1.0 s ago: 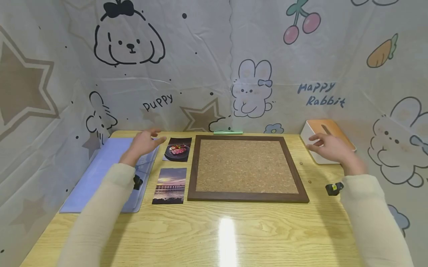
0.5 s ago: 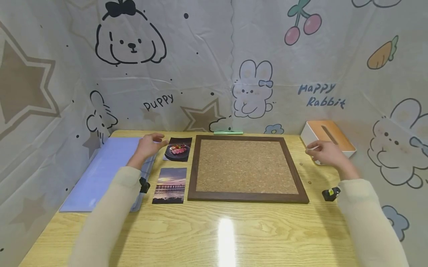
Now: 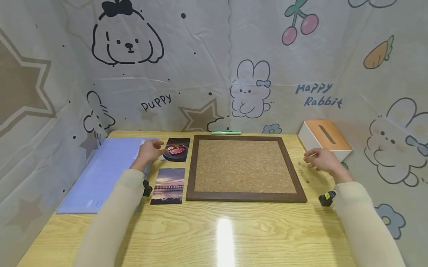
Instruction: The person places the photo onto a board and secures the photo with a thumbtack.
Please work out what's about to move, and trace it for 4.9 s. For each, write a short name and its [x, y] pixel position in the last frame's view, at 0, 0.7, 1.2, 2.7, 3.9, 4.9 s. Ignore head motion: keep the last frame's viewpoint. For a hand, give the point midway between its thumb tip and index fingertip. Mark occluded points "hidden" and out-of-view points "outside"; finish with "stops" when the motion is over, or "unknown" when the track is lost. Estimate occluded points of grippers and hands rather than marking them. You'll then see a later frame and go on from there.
dark photo of a plate of food: [177, 150] [177, 150] [178, 150] [175, 146] [197, 149] [213, 164]
blue thumbtack: [299, 163] [299, 163] [299, 163] [296, 159] [279, 151] [249, 150]
left hand: [167, 146] [169, 149] [169, 151] [167, 148] [186, 150] [204, 165]
right hand: [300, 156] [299, 161] [297, 162] [294, 159] [275, 150] [247, 149]

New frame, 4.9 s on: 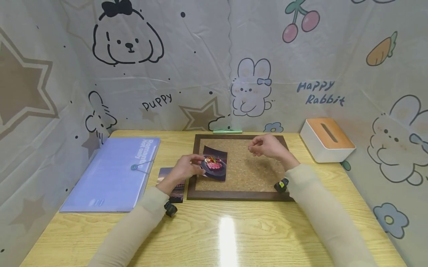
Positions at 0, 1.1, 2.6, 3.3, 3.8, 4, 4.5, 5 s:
blue thumbtack: [249, 149] [222, 155] [220, 156] stops
left hand: [205, 164] [208, 171] [208, 171] [208, 170] [208, 168] [206, 167] [190, 162] [178, 163]
right hand: [248, 148] [223, 156] [220, 156] [232, 152] [243, 150] [246, 150] [259, 150] [275, 153]

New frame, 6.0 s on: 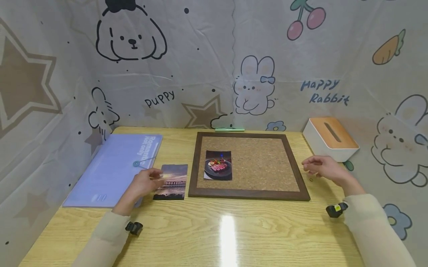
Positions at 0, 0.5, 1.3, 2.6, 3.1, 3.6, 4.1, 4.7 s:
sunset bridge photo: [171, 182] [173, 182] [174, 181] [174, 175] [180, 164] [199, 159] [222, 158] [251, 160]
red thumbtack: [311, 179] [311, 179] [311, 179] [311, 178] [308, 170] [303, 165] [296, 158] [285, 153]
left hand: [166, 175] [166, 177] [168, 181] [165, 170] [171, 162] [190, 156] [214, 155] [242, 155]
right hand: [301, 163] [307, 172] [306, 177] [308, 175] [305, 168] [300, 163] [293, 156] [283, 152]

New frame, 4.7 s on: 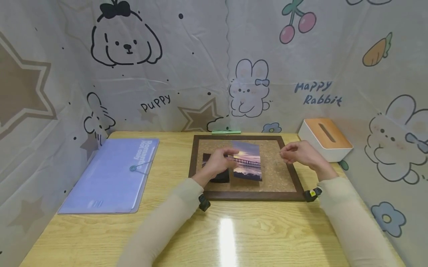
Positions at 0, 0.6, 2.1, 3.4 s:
sunset bridge photo: [247, 161] [259, 168] [263, 170] [262, 171]
red thumbtack: [281, 154] [272, 154] [263, 158] [264, 159]
left hand: [238, 157] [251, 165] stops
right hand: [279, 153] [272, 153] [261, 158] [264, 155]

